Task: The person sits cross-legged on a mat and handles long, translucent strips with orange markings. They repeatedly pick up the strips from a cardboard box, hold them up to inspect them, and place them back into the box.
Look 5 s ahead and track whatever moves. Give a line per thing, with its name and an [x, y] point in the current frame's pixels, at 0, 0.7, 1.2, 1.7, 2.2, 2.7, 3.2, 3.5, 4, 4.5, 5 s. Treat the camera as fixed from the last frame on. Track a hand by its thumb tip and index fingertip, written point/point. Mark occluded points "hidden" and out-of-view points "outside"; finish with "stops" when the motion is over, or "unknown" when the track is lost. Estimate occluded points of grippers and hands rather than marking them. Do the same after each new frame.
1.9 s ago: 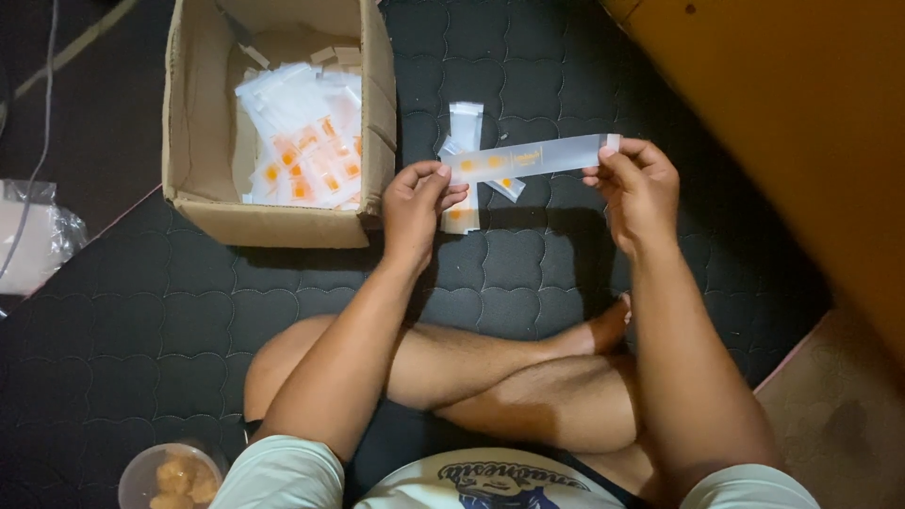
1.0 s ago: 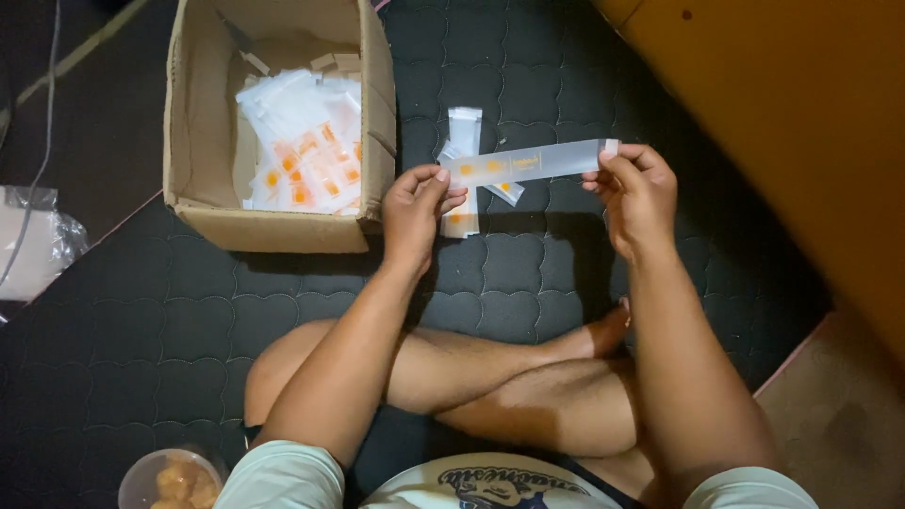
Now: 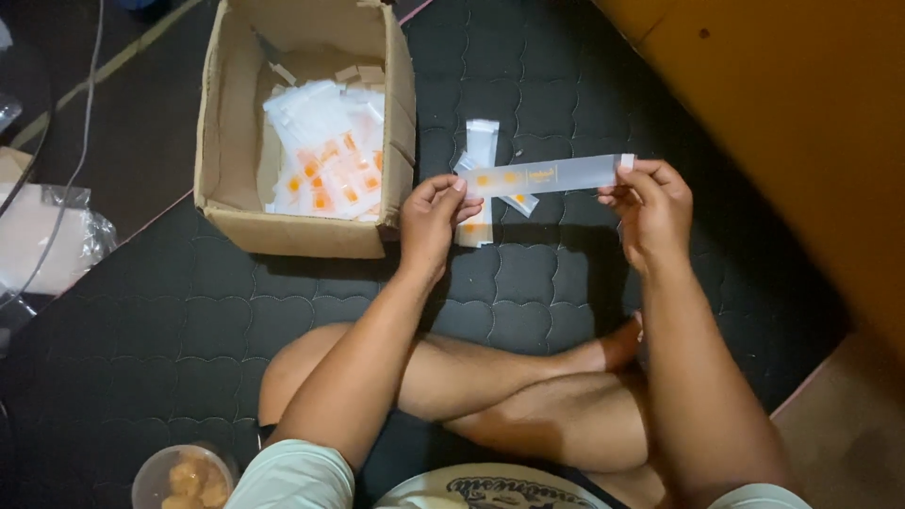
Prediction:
translucent strip with orange markings: [546, 175] [547, 177] [546, 176] [542, 173] [495, 207] [504, 225] [491, 230] stops
left hand: [458, 184]/[461, 181] [457, 184]/[459, 181] [455, 183]/[457, 180] [453, 181]/[455, 178] [473, 193]/[477, 183] [486, 202]/[487, 196] [476, 195]/[478, 193] [471, 189]/[472, 190] stops
right hand: [626, 168]/[629, 167] [629, 167]/[633, 168] [627, 165]/[632, 166] [623, 166]/[627, 161] [505, 234]/[509, 207] [508, 213]/[509, 206] [483, 266]/[482, 245] [475, 285]/[471, 261] stops

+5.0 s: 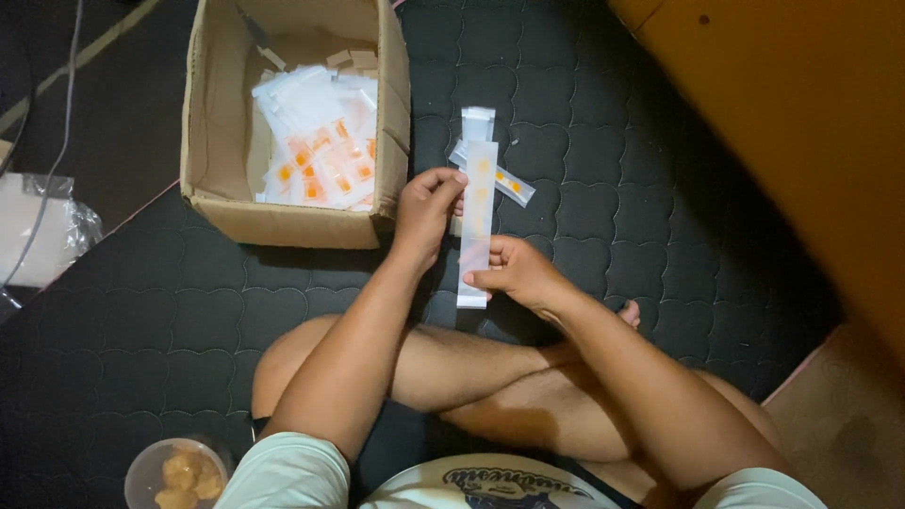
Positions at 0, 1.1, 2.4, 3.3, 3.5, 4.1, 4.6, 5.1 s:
translucent strip with orange markings: [478, 223] [502, 219] [526, 178] [520, 177] stops
left hand: [463, 181]/[466, 179] [466, 173]/[486, 179] [454, 181]/[454, 172] [448, 175]/[449, 168] [448, 175]/[448, 168] [448, 173]/[449, 163] [447, 173]/[443, 155] [443, 169]/[444, 169]
right hand: [468, 281]/[464, 255] [468, 252]/[475, 228] [620, 174]/[603, 158] [616, 171]/[598, 171] [617, 171]/[599, 172] [618, 169]/[600, 170] [612, 168]/[601, 163] [612, 166]/[604, 161]

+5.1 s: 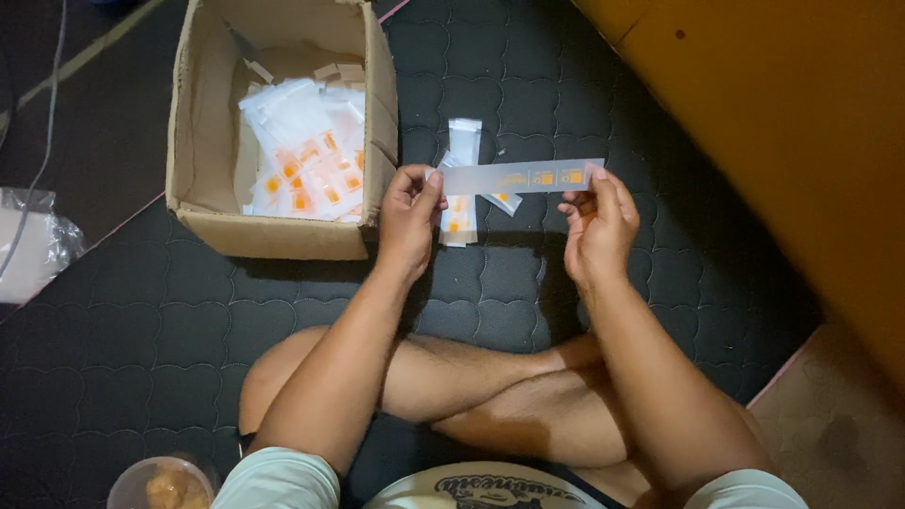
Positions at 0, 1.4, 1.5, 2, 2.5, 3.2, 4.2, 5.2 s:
right hand: [602, 172]/[594, 167] [582, 178]/[582, 161] stops

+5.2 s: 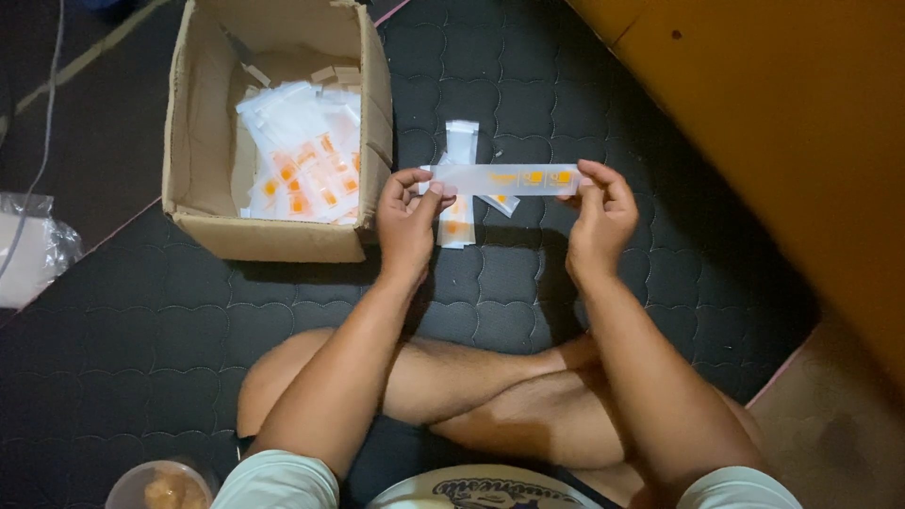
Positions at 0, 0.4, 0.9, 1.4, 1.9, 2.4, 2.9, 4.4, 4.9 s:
translucent strip with orange markings: [505, 180] [505, 179] [505, 179] [505, 179] [461, 198] [487, 209] [479, 216] [467, 208] [469, 208]
left hand: [436, 186]/[427, 176] [435, 186]/[427, 175] [436, 185]/[427, 174] [436, 185]/[427, 174] [443, 188]/[435, 166] [454, 192]/[453, 171] [461, 197]/[466, 191] [452, 187]/[456, 184] [452, 187]/[455, 184]
right hand: [585, 179]/[581, 163] [585, 181]/[581, 164] [584, 182]/[579, 163] [584, 181]/[579, 162] [511, 213]/[510, 171] [495, 212]/[496, 198] [489, 223]/[492, 199] [459, 296]/[455, 262] [459, 295]/[455, 265]

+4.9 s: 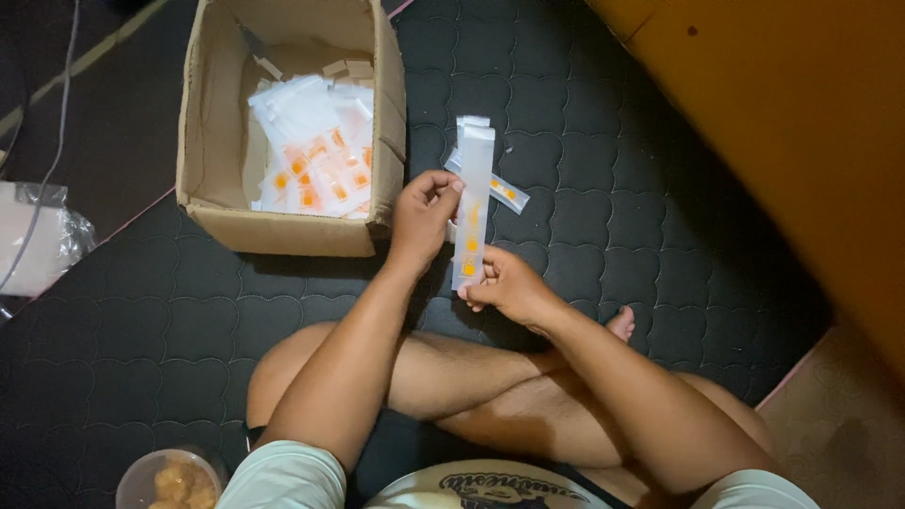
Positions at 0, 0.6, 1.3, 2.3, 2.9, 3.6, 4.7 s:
translucent strip with orange markings: [499, 188] [499, 188] [499, 188] [499, 188] [481, 186] [479, 165] [501, 188]
left hand: [457, 187]/[461, 184] [457, 189]/[460, 185] [458, 190]/[460, 185] [455, 219]/[453, 206] [450, 214]/[450, 203] [453, 221]/[451, 212] [276, 176]/[248, 135]
right hand: [463, 295]/[460, 265] [462, 296]/[460, 264] [462, 297]/[459, 268] [486, 232]/[486, 213] [498, 207]/[494, 183] [503, 194]/[493, 169] [352, 157]/[363, 141]

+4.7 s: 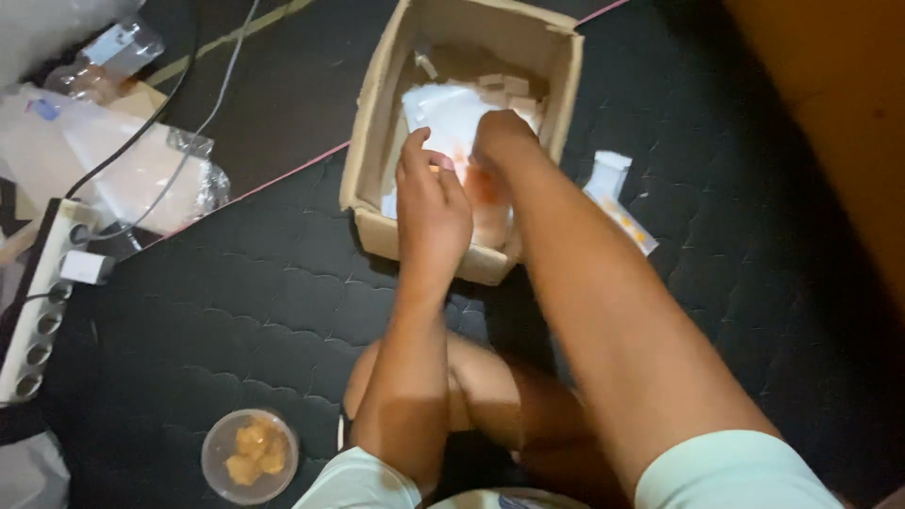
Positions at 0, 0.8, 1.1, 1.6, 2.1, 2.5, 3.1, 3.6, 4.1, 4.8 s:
translucent strip with orange markings: hidden [532, 111] [631, 213] [673, 244] [658, 227] [661, 218] stops
left hand: [443, 177]/[427, 132] [510, 173]/[496, 144] [607, 216]/[609, 220] [645, 235]/[642, 236] [610, 219]/[619, 221] [608, 211]/[618, 214] [606, 211]/[621, 218] [604, 209]/[620, 213] [604, 210]/[623, 216] [606, 209]/[621, 221]
right hand: [481, 160]/[493, 146] [559, 128]/[551, 94] [672, 235]/[660, 205] [649, 275]/[659, 248] [679, 248]/[673, 233] [727, 249]/[720, 246] [746, 257]/[726, 249] stops

